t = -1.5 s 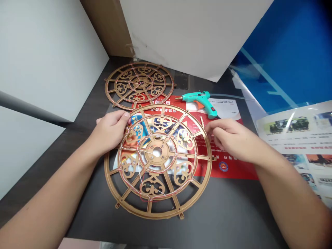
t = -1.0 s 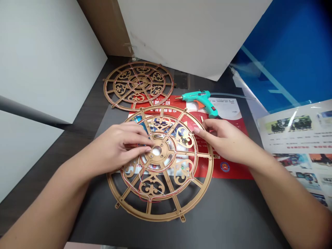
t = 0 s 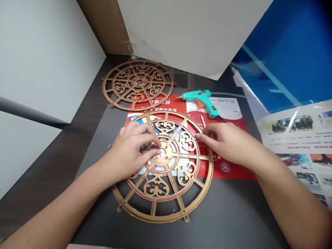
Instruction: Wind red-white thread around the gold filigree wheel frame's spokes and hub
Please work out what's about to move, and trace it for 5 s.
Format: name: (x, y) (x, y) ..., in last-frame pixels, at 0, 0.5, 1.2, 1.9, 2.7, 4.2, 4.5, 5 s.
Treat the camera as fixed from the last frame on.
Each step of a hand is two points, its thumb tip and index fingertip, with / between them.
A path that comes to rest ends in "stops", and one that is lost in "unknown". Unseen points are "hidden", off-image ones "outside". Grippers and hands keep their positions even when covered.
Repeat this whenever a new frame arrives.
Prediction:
teal hot glue gun: (201, 98) (201, 98) (201, 98) (201, 98) (201, 98) (203, 99) (215, 86) (189, 112)
red-white thread: (147, 173) (147, 170) (147, 164) (150, 169) (150, 173) stops
left hand: (159, 148)/(158, 149) (152, 135)/(147, 137) (140, 118)/(135, 122) (145, 145)/(146, 147) (145, 147)/(142, 154) stops
right hand: (195, 134)/(208, 143) (201, 127)/(211, 135) (211, 116)/(214, 118) (161, 141)/(158, 142) (162, 145)/(156, 142) (203, 111)/(207, 108) (212, 102)/(213, 96) (185, 121)/(198, 120)

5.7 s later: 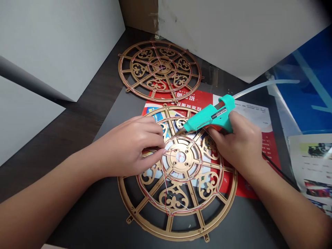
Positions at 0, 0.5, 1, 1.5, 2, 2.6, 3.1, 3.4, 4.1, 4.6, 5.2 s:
teal hot glue gun: (214, 116) (212, 117) (212, 116) (212, 116) (211, 117) (211, 115) (224, 105) (246, 92) (232, 101) stops
thin wooden stick: (233, 140) (233, 140) (233, 140) (233, 140) (233, 140) (233, 140) (233, 140) (233, 140) (233, 140) (239, 137) (239, 131)
left hand: (164, 146)/(159, 154) (165, 147)/(159, 155) (165, 147)/(159, 154) (165, 147)/(161, 154) (165, 148)/(160, 155) (165, 148)/(160, 155) (164, 147)/(159, 154) (163, 148)/(159, 153) (162, 148)/(162, 153) (162, 149)/(161, 153) (144, 111)/(145, 116)
right hand: (212, 126)/(228, 133) (212, 127)/(230, 133) (212, 126)/(226, 133) (212, 126)/(221, 131) (213, 126)/(219, 130) (211, 125)/(219, 129) (206, 122)/(230, 124) (234, 115)/(243, 112) (235, 119)/(243, 128) (231, 119)/(242, 127) (222, 110)/(226, 113)

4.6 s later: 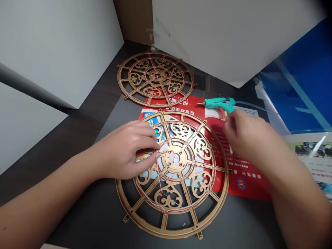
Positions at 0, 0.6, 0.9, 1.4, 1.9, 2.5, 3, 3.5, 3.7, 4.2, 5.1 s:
thin wooden stick: (229, 138) (223, 132) (200, 139) (199, 149) (178, 146) (177, 149) (181, 159) (182, 154) stops
left hand: (157, 151)/(156, 155) (140, 117)/(141, 121) (136, 93)/(141, 101) (141, 80)/(135, 89) (144, 84)/(137, 92) stops
right hand: (222, 122)/(231, 129) (209, 114)/(213, 117) (206, 122)/(200, 122) (180, 140)/(184, 146) (177, 147)/(176, 156) (175, 148)/(174, 158) (176, 151)/(173, 160) unknown

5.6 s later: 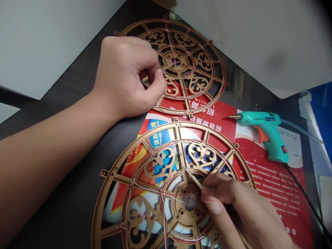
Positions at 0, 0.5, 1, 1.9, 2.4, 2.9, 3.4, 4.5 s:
thin wooden stick: (215, 206) (230, 201) (223, 201) (232, 218) (234, 215) (222, 222) (227, 219) (209, 219)
left hand: (157, 75)/(142, 86) (157, 75)/(143, 85) (158, 75)/(142, 85) (158, 74)/(144, 85) (160, 75)/(146, 86) (160, 76)/(145, 86) (161, 76)/(146, 86) (180, 143)/(186, 152)
right hand: (203, 191)/(209, 209) (220, 181)/(217, 206) (221, 184)/(221, 210) (209, 187)/(210, 211) (214, 188)/(215, 209) (204, 192)/(201, 214) (207, 187)/(204, 210) (192, 190)/(195, 207)

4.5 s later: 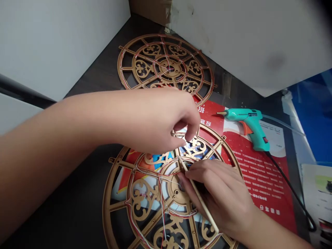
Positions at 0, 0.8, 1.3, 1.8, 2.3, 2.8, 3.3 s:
thin wooden stick: (198, 194) (197, 201) (196, 201) (197, 204) (199, 206) (197, 201) (198, 201)
right hand: (185, 174)/(187, 185) (187, 176)/(185, 180) stops

